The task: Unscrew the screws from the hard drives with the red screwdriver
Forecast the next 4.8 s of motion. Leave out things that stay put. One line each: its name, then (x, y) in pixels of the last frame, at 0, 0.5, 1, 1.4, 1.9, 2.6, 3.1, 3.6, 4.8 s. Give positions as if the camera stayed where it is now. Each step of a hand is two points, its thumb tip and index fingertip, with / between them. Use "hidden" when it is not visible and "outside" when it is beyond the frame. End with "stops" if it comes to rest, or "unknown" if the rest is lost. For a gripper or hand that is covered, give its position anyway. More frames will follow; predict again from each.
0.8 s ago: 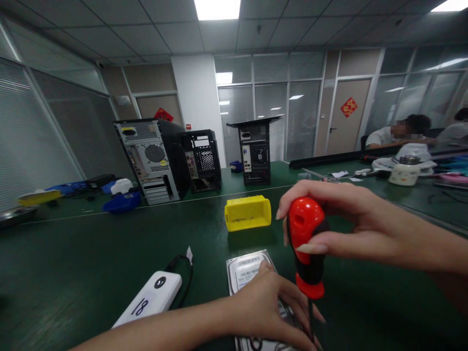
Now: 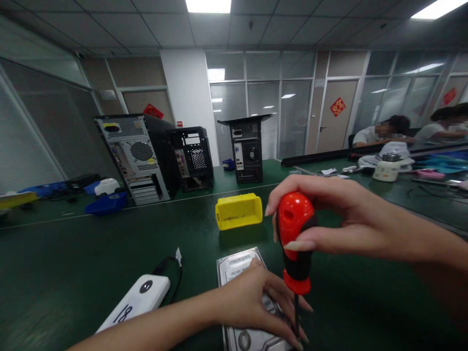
red and black screwdriver: (296, 253) (302, 255) (306, 256) (308, 255) (310, 253) (316, 256) (321, 261) (318, 259) (322, 267)
left hand: outside/(314, 316) outside/(314, 316) outside/(315, 316) outside/(313, 313) (317, 345)/(308, 321) (304, 348)/(310, 324) outside/(317, 315) outside/(313, 313) outside/(313, 319)
right hand: (288, 251)/(275, 229) (292, 257)/(276, 227) (296, 261)/(283, 231) (295, 259)/(283, 231) (299, 255)/(286, 230) (312, 273)/(290, 234) (317, 282)/(292, 236) (314, 273)/(293, 236) (328, 304)/(292, 244)

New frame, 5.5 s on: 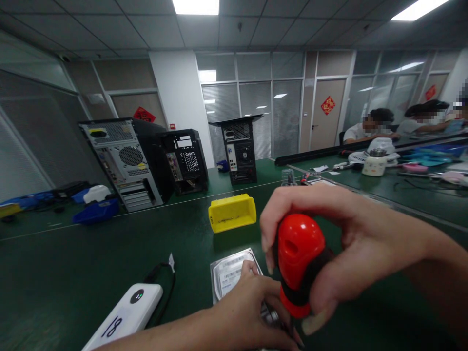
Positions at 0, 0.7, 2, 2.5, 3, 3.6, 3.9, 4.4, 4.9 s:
red and black screwdriver: (298, 275) (297, 273) (289, 276) (278, 287) (254, 287) (260, 284) (272, 289) (253, 283) (251, 293)
left hand: outside/(310, 328) outside/(311, 316) outside/(306, 323) outside/(312, 329) outside/(300, 332) outside/(302, 331) outside/(292, 348) outside/(298, 305) outside/(290, 330)
right hand: (295, 304)/(270, 255) (289, 300)/(271, 257) (284, 306)/(268, 261) (275, 302)/(258, 263) (269, 242)/(244, 260) (262, 292)/(253, 247) (282, 237)/(257, 266) (262, 249)/(233, 252) (258, 287)/(234, 269)

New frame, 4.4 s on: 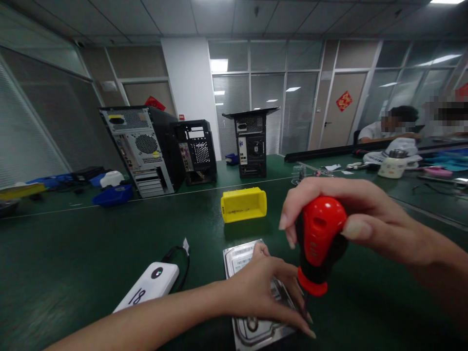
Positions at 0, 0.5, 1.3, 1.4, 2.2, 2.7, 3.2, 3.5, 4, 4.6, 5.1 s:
red and black screwdriver: (318, 254) (316, 262) (321, 259) (325, 262) (321, 254) (320, 259) (323, 252) (318, 248) (322, 260) (331, 253) (332, 254)
left hand: outside/(318, 291) (313, 329)/(310, 312) (312, 326)/(316, 318) (313, 327)/(316, 317) (317, 330)/(317, 322) (317, 331)/(319, 319) (318, 333)/(319, 322) (316, 329)/(321, 323) (313, 340)/(313, 316) (312, 331)/(317, 324) (314, 339)/(322, 315)
right hand: (331, 224)/(286, 230) (327, 257)/(291, 243) (319, 257)/(300, 241) (325, 279)/(307, 242) (322, 231)/(288, 236) (321, 262)/(293, 231) (318, 292)/(304, 223) (301, 250)/(296, 228) (318, 227)/(287, 233) (334, 207)/(315, 226) (345, 241)/(322, 227)

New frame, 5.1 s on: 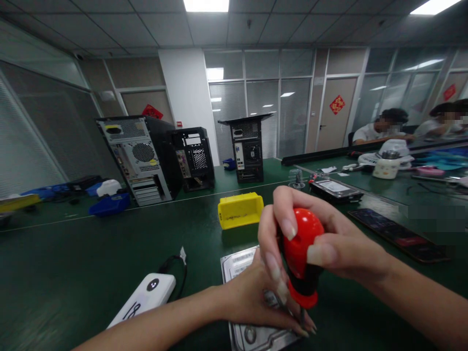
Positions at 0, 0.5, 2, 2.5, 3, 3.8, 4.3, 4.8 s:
red and black screwdriver: (303, 266) (301, 265) (325, 270) (318, 270) (318, 266) (323, 259) (323, 256) (322, 253)
left hand: (309, 349)/(317, 324) outside/(316, 319) outside/(324, 322) outside/(322, 324) outside/(328, 327) outside/(328, 333) outside/(333, 336) outside/(332, 333)
right hand: (314, 253)/(297, 239) (300, 208)/(262, 234) (311, 267)/(325, 243) (321, 231)/(287, 250) (317, 228)/(288, 249) (314, 211)/(293, 237) (314, 204)/(297, 228) (312, 200)/(301, 225)

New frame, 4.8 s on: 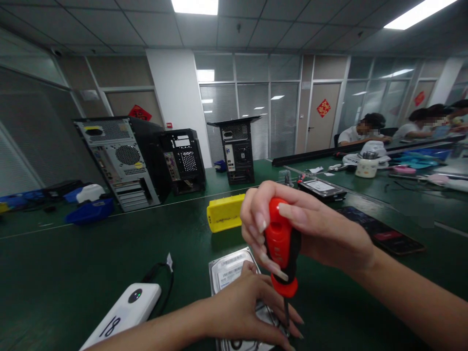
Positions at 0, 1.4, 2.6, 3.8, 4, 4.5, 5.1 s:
red and black screwdriver: (283, 256) (275, 258) (263, 258) (269, 251) (269, 249) (274, 251) (265, 250)
left hand: outside/(312, 333) outside/(308, 331) outside/(304, 320) outside/(300, 318) outside/(298, 317) (307, 350)/(303, 297) outside/(297, 291)
right hand: (277, 204)/(265, 229) (273, 212)/(256, 234) (262, 212)/(246, 236) (271, 198)/(257, 224) (273, 197)/(258, 224) (275, 198)/(257, 224) (266, 201)/(248, 225)

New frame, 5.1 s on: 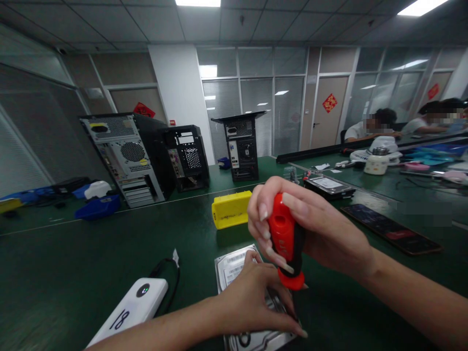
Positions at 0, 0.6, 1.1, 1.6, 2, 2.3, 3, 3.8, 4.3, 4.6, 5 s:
red and black screwdriver: (288, 251) (295, 253) (297, 248) (298, 246) (298, 246) (299, 246) (303, 246) (311, 241) (329, 225) stops
left hand: outside/(309, 291) (322, 350)/(304, 325) (325, 347)/(311, 293) outside/(316, 316) outside/(318, 297) outside/(315, 312) outside/(304, 323) outside/(312, 322) outside outside (313, 343)/(308, 339)
right hand: (286, 196)/(267, 222) (292, 196)/(273, 223) (292, 191)/(277, 217) (292, 186)/(278, 212) (295, 188)/(280, 213) (295, 189)/(280, 213) (297, 188)/(282, 214) (310, 178)/(296, 207) (324, 165)/(320, 203) (317, 172)/(309, 208) (318, 167)/(309, 201)

